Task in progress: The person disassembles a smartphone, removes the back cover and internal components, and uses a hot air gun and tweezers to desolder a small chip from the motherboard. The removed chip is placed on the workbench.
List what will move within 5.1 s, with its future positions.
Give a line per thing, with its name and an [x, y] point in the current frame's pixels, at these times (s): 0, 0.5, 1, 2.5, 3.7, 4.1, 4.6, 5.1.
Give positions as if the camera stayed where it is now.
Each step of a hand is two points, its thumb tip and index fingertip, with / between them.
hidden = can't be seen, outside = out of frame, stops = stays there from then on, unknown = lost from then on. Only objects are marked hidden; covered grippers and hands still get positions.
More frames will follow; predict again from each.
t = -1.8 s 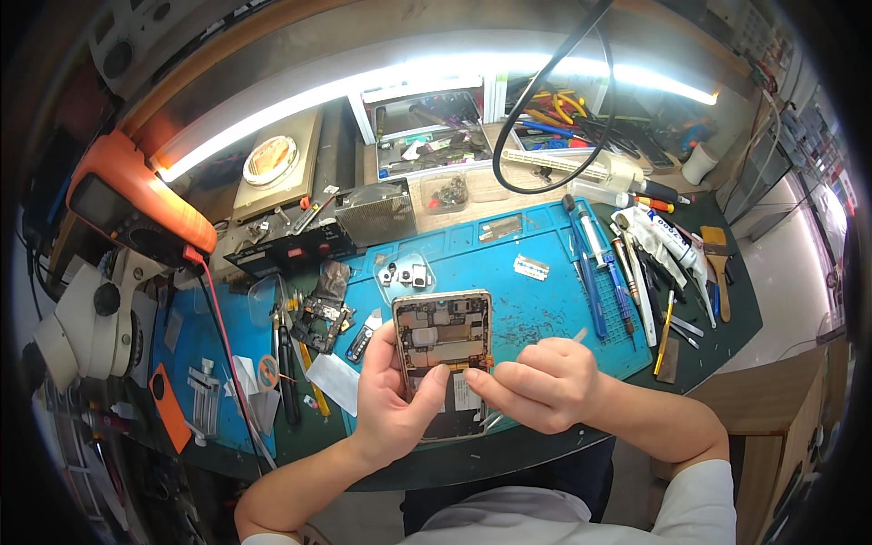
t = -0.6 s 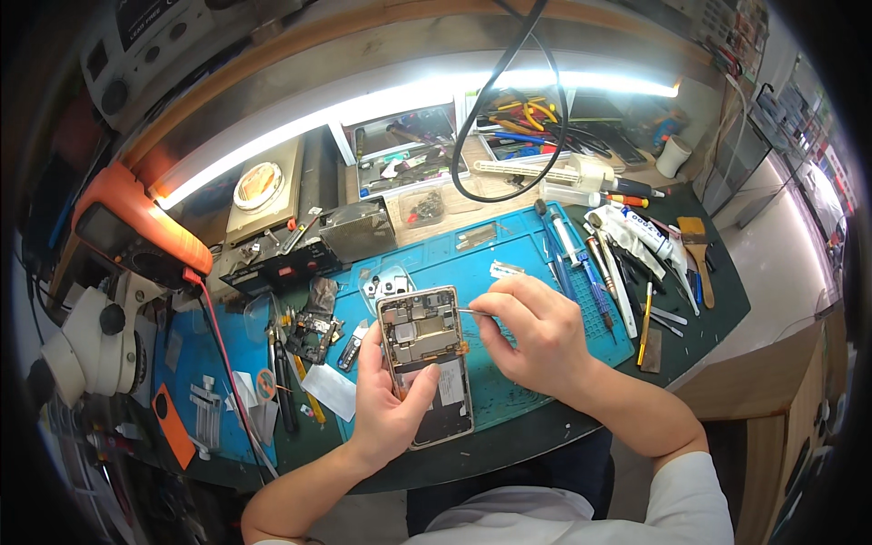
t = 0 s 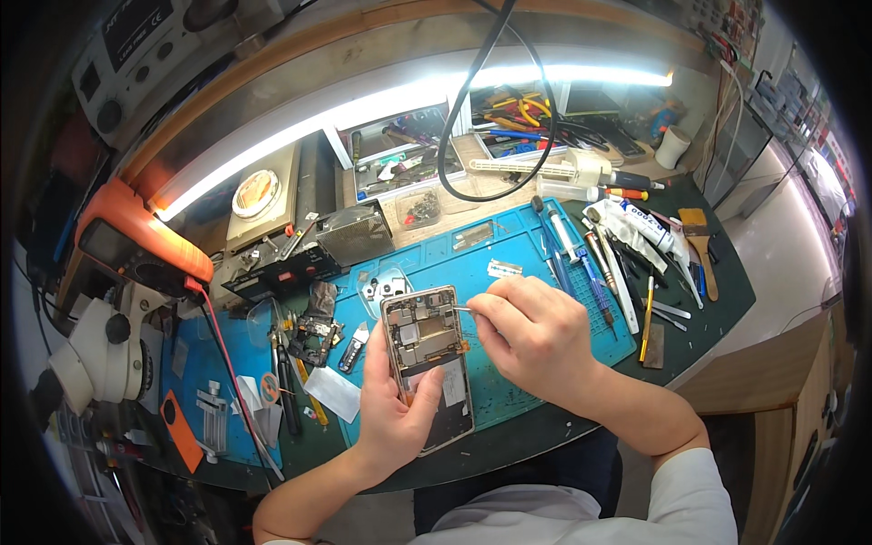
opened smartphone frame with battery: [429, 369] [425, 367] [419, 373] [416, 375] [416, 372] [410, 373] [406, 361] [410, 372]
metal tweezers with yellow band: [488, 312] [489, 314] [478, 322] [476, 326] [485, 340] [476, 330] [517, 327] [475, 390]
smartphone motherboard: [425, 331] [421, 330] [410, 338] [403, 338] [405, 336] [394, 339] [372, 337] [379, 355]
left hand: [437, 372]/[396, 309] [429, 364]/[397, 312] [426, 346]/[394, 322] [421, 350]/[390, 320] [421, 347]/[393, 319] [411, 346]/[386, 320] [393, 345]/[387, 307] [409, 371]/[378, 309]
right hand: [485, 314]/[484, 307] [478, 315]/[476, 307] [472, 324]/[472, 315] [456, 331]/[459, 320] [462, 349]/[465, 340] [470, 332]/[463, 320] [481, 331]/[456, 296] [442, 372]/[443, 358]

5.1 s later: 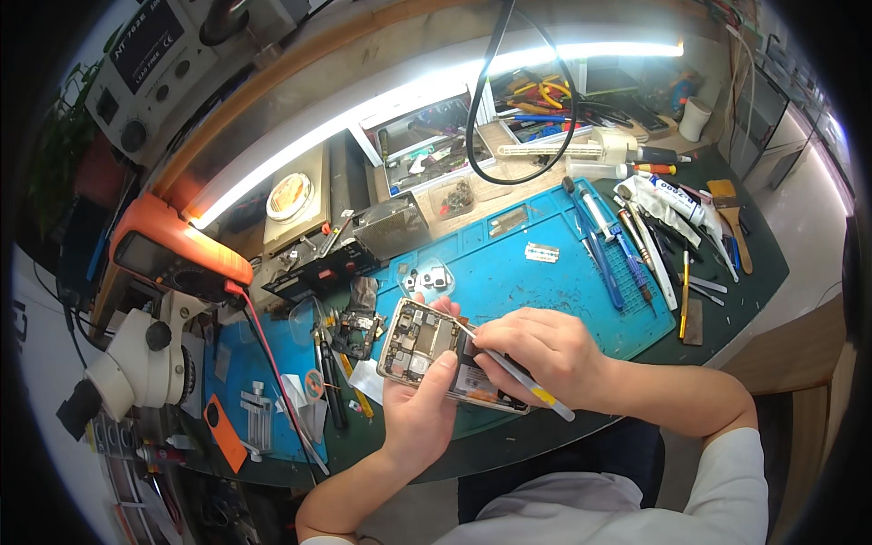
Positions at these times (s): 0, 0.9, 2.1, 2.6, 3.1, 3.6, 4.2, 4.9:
opened smartphone frame with battery: [452, 360] [458, 361] [454, 356] [458, 345] [468, 351] stops
metal tweezers with yellow band: [518, 373] [514, 382] [520, 375] [574, 304] [488, 340] [488, 341] [490, 343] [490, 349]
smartphone motherboard: [421, 345] [428, 352] [424, 344] [444, 310] [458, 313] stops
left hand: [451, 359]/[418, 299] [458, 367]/[416, 302] [455, 362]/[418, 297] [448, 334]/[435, 301] [477, 353]/[454, 304] [477, 349]/[453, 296] [480, 344]/[457, 294] [474, 350]/[404, 276]
right hand: [484, 357]/[484, 343] [484, 384]/[479, 344] [488, 354]/[486, 330] [535, 304]/[533, 289] [484, 319]/[485, 308] [482, 312]/[484, 303] [487, 305]/[488, 298] [486, 311]/[477, 292]

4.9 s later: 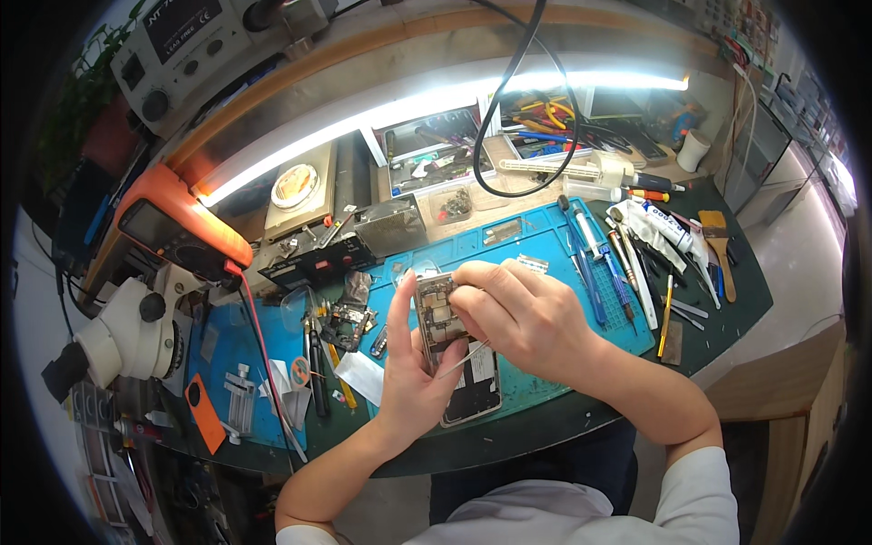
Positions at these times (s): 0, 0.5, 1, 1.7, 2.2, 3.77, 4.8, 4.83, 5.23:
opened smartphone frame with battery: [458, 350] [457, 350] [456, 351] [456, 348] [454, 347] [446, 354] [412, 399] [415, 398] [451, 390]
metal tweezers with yellow band: [477, 349] [488, 340] [485, 343] [536, 295] hidden [579, 280] [514, 296] [514, 293] [525, 245]
smartphone motherboard: [450, 312] [450, 311] [446, 311] [485, 264] [527, 251] [514, 310] [510, 312] [511, 309] [532, 256]
left hand: [460, 350]/[401, 273] [467, 339]/[433, 292] [473, 341]/[433, 295] [478, 344]/[433, 293] [470, 345]/[428, 292] [458, 355]/[422, 297] [430, 411]/[424, 360] [431, 410]/[426, 360] [468, 395]/[473, 343]
right hand: [476, 313]/[470, 294] [476, 313]/[455, 282] [478, 314]/[458, 281] [490, 266]/[492, 224] [517, 251]/[489, 239] [558, 294]/[549, 290] [513, 334]/[485, 262] [512, 330]/[486, 259] [523, 272]/[517, 208]

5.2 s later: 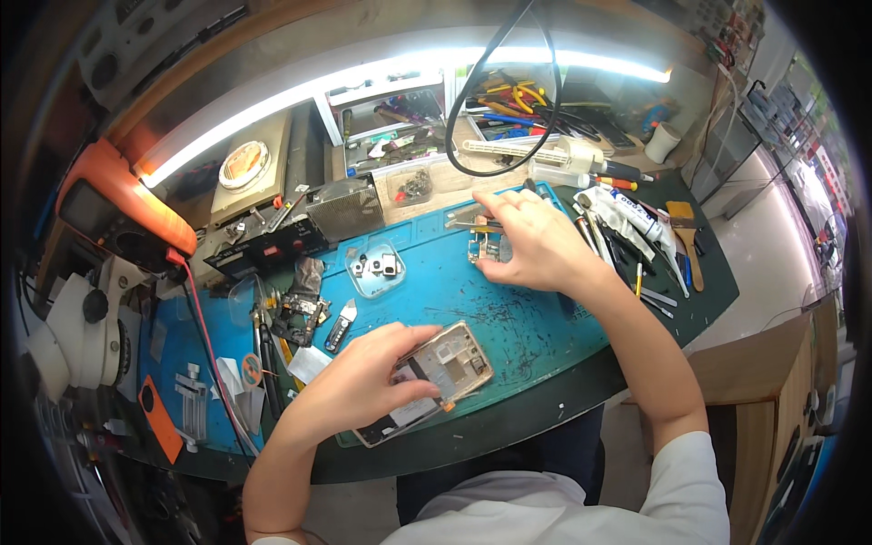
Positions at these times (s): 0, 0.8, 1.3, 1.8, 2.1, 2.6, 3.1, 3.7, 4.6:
opened smartphone frame with battery: [413, 384] [423, 360] [439, 363] [439, 363] [439, 363] [439, 363] [446, 366] [407, 357] [464, 356]
metal tweezers with yellow band: [488, 229] [518, 252] [533, 270] [564, 279] [599, 347] [566, 401] [568, 400] [638, 314] [644, 275]
smartphone motherboard: [495, 241] [477, 243] stops
left hand: [432, 390]/[434, 334] [430, 409]/[431, 317] [423, 403]/[431, 318] [439, 413]/[450, 329] [436, 413]/[447, 331] [436, 414]/[447, 328] [441, 413]/[438, 328] [399, 363]/[399, 335] [461, 383]/[484, 387]
right hand: [485, 258]/[480, 190] [518, 257]/[517, 246] [540, 278]/[536, 265] [545, 290]/[557, 273] [564, 348]/[572, 336] [535, 397]/[537, 372] [537, 392]/[540, 370] [625, 308]/[635, 283] [639, 282]/[636, 267]

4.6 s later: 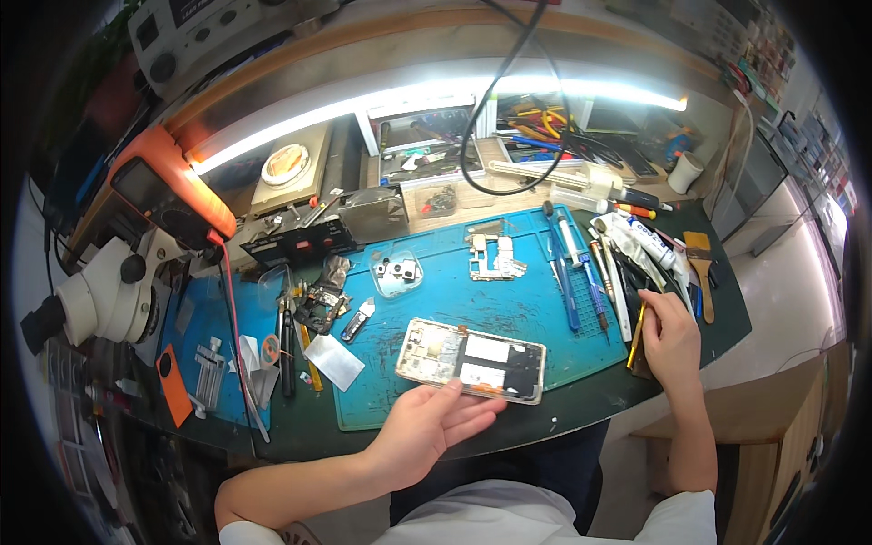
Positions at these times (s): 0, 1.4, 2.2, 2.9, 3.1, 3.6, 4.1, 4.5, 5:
metal tweezers with yellow band: [654, 302] [674, 291] [683, 276] [703, 296] [701, 295] [698, 293] stops
right hand: [649, 310]/[647, 294] [659, 301]/[659, 291] [679, 288]/[681, 273] [700, 304]/[704, 288] [699, 301]/[703, 286] [697, 301]/[701, 287] [697, 303]/[700, 289] [690, 302]/[694, 289] [691, 298]/[695, 284]

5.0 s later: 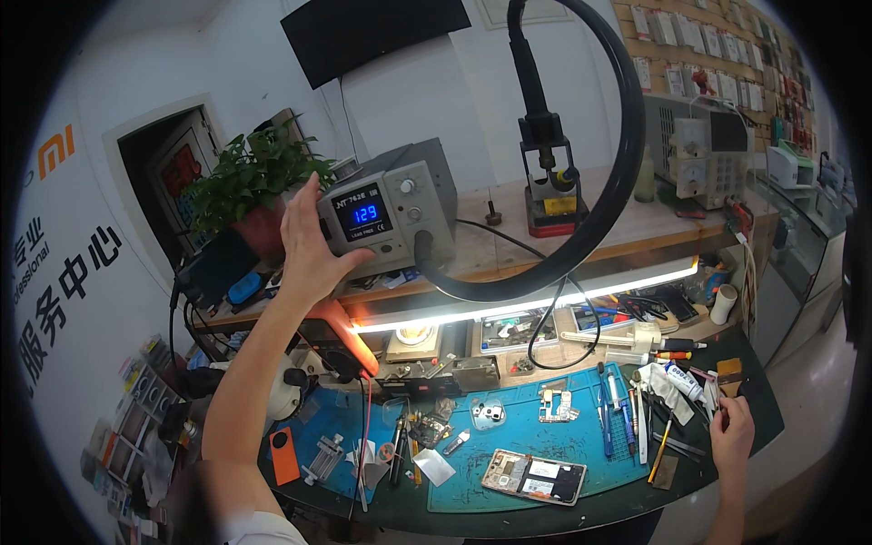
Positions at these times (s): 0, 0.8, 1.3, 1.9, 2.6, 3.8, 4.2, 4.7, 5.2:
opened smartphone frame with battery: [534, 477] [534, 477] [534, 477] [534, 477] [534, 477] [525, 475] [525, 474] [521, 472] [518, 467]
metal tweezers with yellow band: [722, 413] [723, 413] [745, 430] [722, 436] [628, 481] [550, 471] [546, 475] [539, 480] [542, 490]
black hot air gun handpiece with hose: [538, 113] [538, 113] [528, 107] [404, 29] [331, 352] [422, 413] [407, 414] [412, 413] [415, 406]
left hand: [365, 255]/[314, 175] [382, 224]/[339, 142] [544, 80]/[522, 80] [443, 46]/[414, 23] [330, 285]/[343, 309] [445, 420]/[439, 397] [430, 418]/[431, 394] [421, 413]/[425, 384] [422, 410]/[427, 380]
right hand: [721, 417]/[723, 405] [718, 415]/[721, 403] [739, 442]/[751, 414] [726, 435]/[722, 423] [608, 468]/[608, 451] [538, 473]/[534, 460] [536, 481]/[532, 465] [530, 478]/[518, 466] [534, 486]/[518, 474]

